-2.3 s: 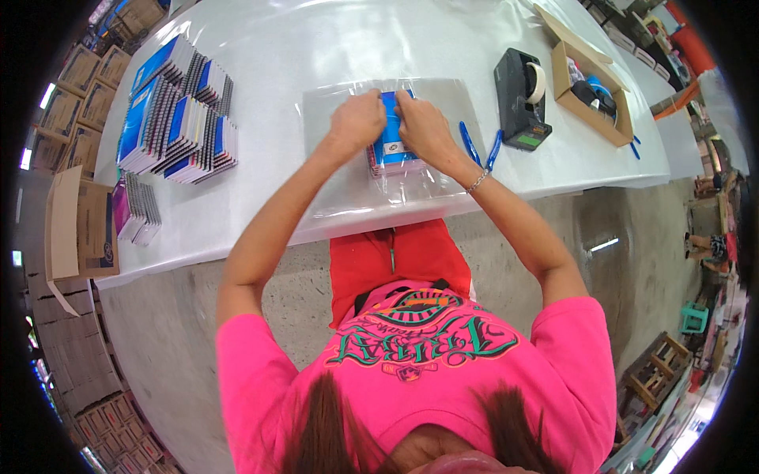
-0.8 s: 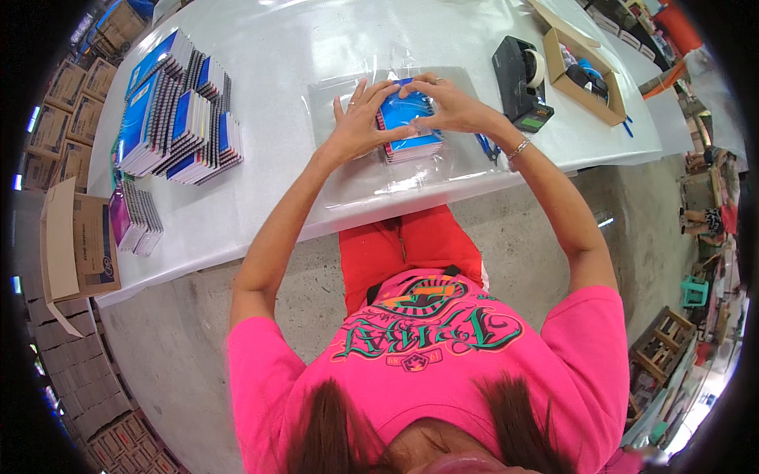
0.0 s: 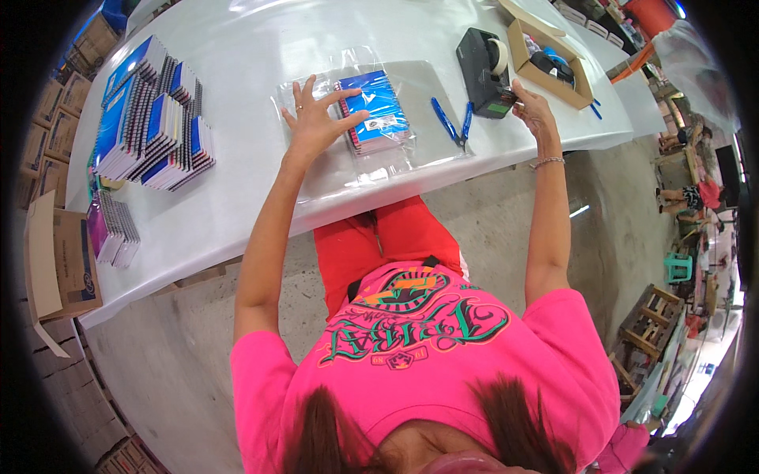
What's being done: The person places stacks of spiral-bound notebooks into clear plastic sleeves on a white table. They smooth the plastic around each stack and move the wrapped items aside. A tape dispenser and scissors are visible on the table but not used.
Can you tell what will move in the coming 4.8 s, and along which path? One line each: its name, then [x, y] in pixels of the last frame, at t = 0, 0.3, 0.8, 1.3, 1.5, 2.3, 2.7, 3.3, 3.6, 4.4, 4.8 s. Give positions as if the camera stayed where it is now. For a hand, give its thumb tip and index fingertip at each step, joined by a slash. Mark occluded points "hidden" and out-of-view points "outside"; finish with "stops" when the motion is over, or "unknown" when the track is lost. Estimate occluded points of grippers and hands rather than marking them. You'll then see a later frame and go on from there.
left hand: [371, 121]/[357, 93] [372, 120]/[358, 92] [374, 120]/[360, 91] [374, 119]/[357, 91] [369, 117]/[359, 90] [372, 94]/[327, 71] [371, 124]/[314, 88] [367, 112]/[357, 93] [365, 104]/[356, 93] [353, 87]/[338, 60] [352, 91]/[352, 79]
right hand: [515, 80]/[512, 90] [512, 80]/[512, 87] [519, 122]/[520, 127] [367, 100]/[379, 100] [362, 105]/[380, 99] [398, 93]/[403, 64] [387, 122]/[405, 71] [386, 111]/[382, 90] [385, 104]/[381, 91] [379, 87]/[359, 72] [382, 84]/[365, 74]

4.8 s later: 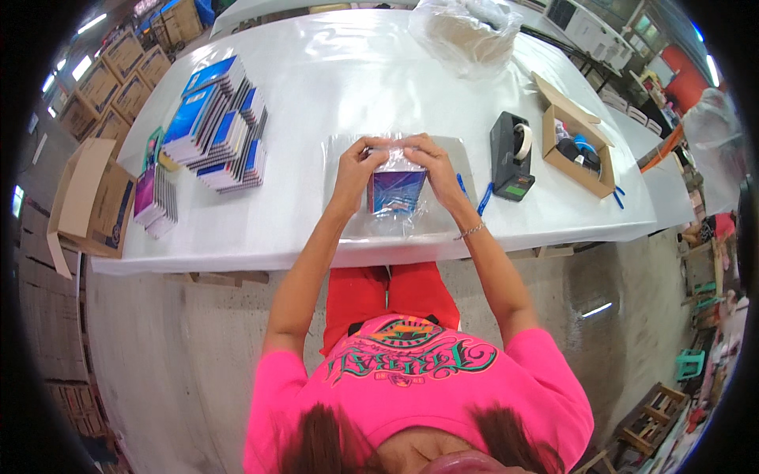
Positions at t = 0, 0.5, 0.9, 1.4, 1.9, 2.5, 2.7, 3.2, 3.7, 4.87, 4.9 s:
plastic-wrapped stack of spiral notebooks: [397, 181] [397, 186] [409, 179] [403, 181] [402, 179] [401, 182] [398, 182] [405, 179] [399, 150] [395, 177] [395, 177]
left hand: [384, 156]/[387, 145] [393, 176]/[397, 164] [398, 181]/[405, 169] [396, 177]/[398, 167] [396, 180]/[396, 174] [390, 182]/[398, 178] [391, 185]/[398, 170] [421, 183]/[420, 141] [375, 181]/[354, 143] [332, 120]/[331, 91] [338, 140]/[334, 106]
right hand: [409, 154]/[398, 143] [407, 174]/[401, 157] [528, 172]/[534, 174] [530, 162]/[530, 167] [526, 204]/[525, 211] [407, 170]/[410, 182] [406, 172]/[410, 183] [390, 216]/[403, 226] [409, 174]/[426, 120] [451, 153]/[454, 126] [444, 168]/[451, 135]

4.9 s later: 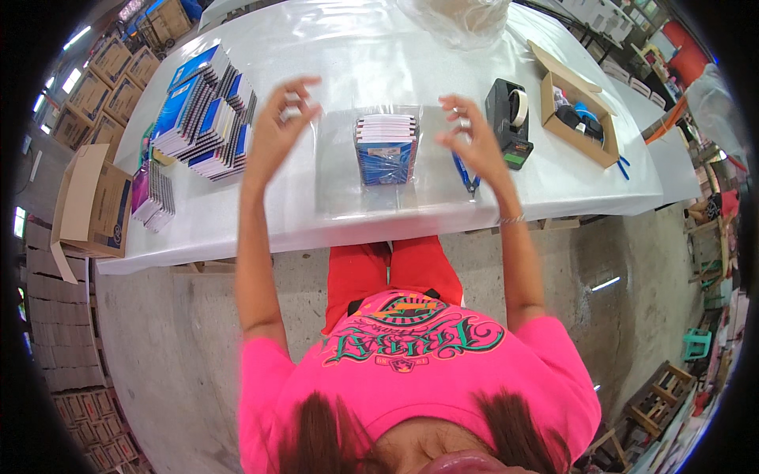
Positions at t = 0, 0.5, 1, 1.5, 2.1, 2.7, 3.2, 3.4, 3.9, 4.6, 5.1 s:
left hand: [324, 114]/[317, 81] [371, 146]/[382, 130] [383, 134]/[383, 129] [380, 156]/[356, 122] [376, 130]/[360, 100] [378, 146]/[373, 132] [384, 131]/[380, 124] [385, 123]/[377, 102] [383, 120]/[387, 109] [388, 147]/[384, 127] [387, 126]/[384, 121]
right hand: [437, 136]/[442, 103] [392, 158]/[399, 130] [399, 142]/[405, 137] [401, 166]/[434, 126] [423, 116]/[435, 82] [396, 156]/[405, 131] [402, 132]/[408, 117] [400, 127]/[409, 97] [402, 122]/[404, 102] [398, 146]/[402, 126] [401, 124]/[403, 109]

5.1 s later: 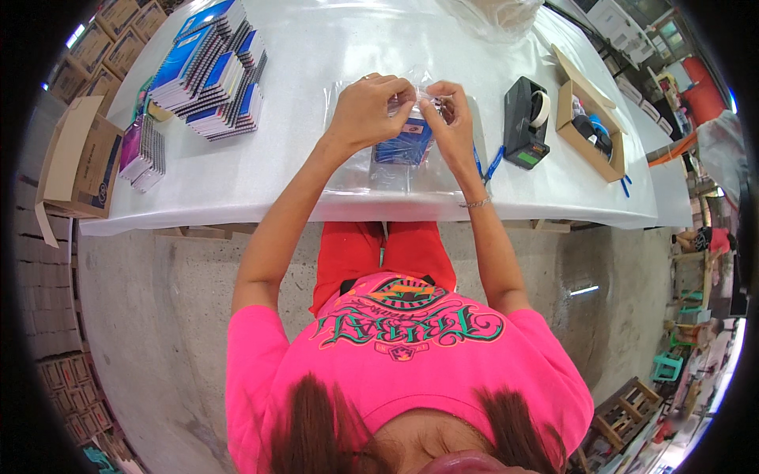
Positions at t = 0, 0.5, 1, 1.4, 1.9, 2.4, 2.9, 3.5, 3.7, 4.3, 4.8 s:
left hand: [409, 105]/[407, 99] [409, 94]/[405, 75] [405, 99]/[406, 95] [406, 127]/[413, 106] [406, 128]/[413, 112] [406, 126]/[413, 116] [403, 124]/[409, 116] [407, 124]/[408, 118] [411, 126]/[410, 121] [410, 127]/[415, 118] [411, 144]/[422, 110]
right hand: [423, 105]/[427, 90] [423, 100]/[412, 88] [420, 112]/[413, 98] [418, 123]/[421, 102] [481, 113]/[485, 102] [547, 132]/[542, 145] [538, 128]/[540, 142] [542, 159]/[537, 165] [543, 179]/[544, 185] [425, 116]/[430, 133] [424, 122]/[431, 144]

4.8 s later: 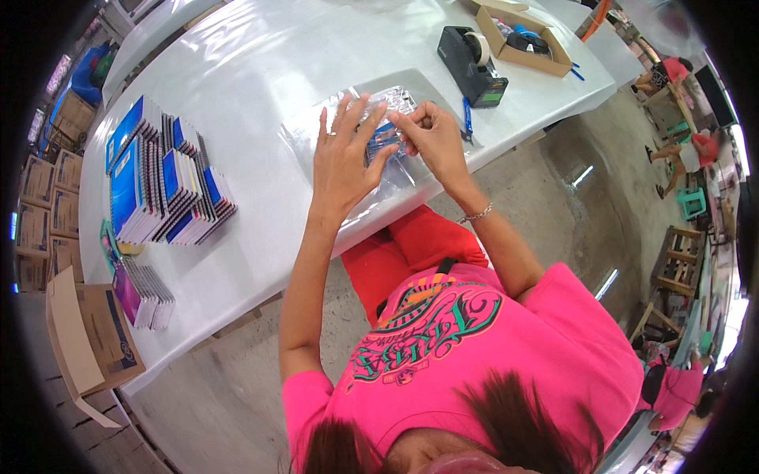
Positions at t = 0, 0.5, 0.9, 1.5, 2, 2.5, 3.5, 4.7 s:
plastic-wrapped stack of spiral notebooks: [387, 128] [383, 127] [238, 181] [116, 275] stops
stack of blue spiral notebooks: [133, 192] [133, 192] [133, 192] [133, 192] [138, 187] [133, 194] [376, 109] [388, 134]
clear plastic sheet: hidden hidden [353, 198] [358, 162] [361, 168] [368, 155] [394, 152] [394, 152]
left hand: [394, 142]/[387, 105] [400, 127]/[376, 90] [259, 209]/[207, 138] [135, 292]/[109, 283] [122, 198]/[150, 206] [126, 203]/[131, 205] [372, 147]/[322, 124] [389, 155]/[345, 133]
right hand: [394, 115]/[410, 131] [393, 140]/[420, 131] [437, 118]/[445, 121] [385, 126]/[395, 123] [338, 159]/[344, 152] [337, 171]/[340, 165] [390, 118]/[367, 89] [402, 155]/[388, 109]

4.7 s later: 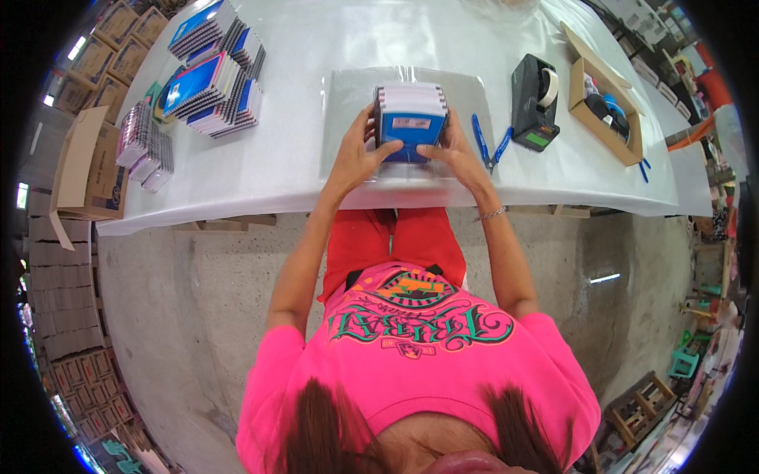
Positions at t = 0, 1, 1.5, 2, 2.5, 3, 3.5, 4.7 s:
blue-handled cutters: [490, 146] [490, 146] [490, 146] [490, 144] [521, 134] [521, 137] [490, 156] [488, 159]
left hand: [402, 142]/[378, 105] [406, 106]/[387, 112] [403, 104]/[372, 93] [486, 164]/[480, 158] [475, 142]/[478, 139] [471, 151]/[472, 135] [463, 146]/[464, 133] [395, 160]/[403, 152]
right hand: [417, 149]/[430, 102] [420, 114]/[421, 114] [422, 111]/[427, 106] [495, 144]/[501, 136] [527, 139]/[530, 129] [527, 142]/[530, 132] [500, 154]/[502, 147] [486, 144]/[490, 118]

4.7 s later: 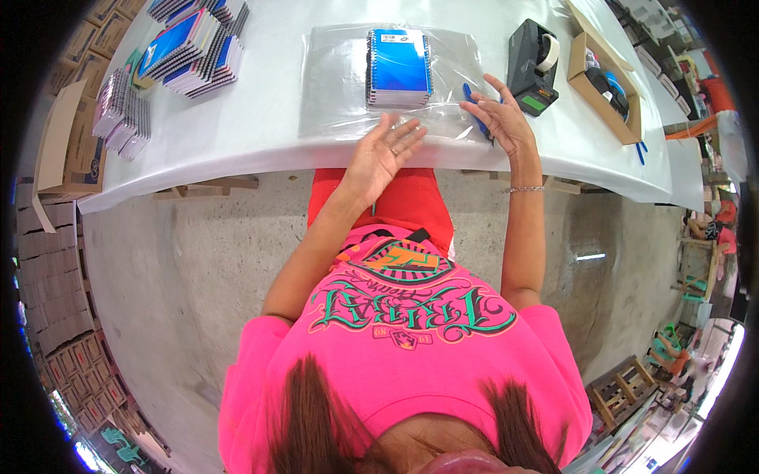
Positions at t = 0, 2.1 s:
left hand: [382, 113]/[392, 107] [382, 108]/[362, 92]
right hand: [480, 104]/[486, 79] [419, 109]/[436, 92]

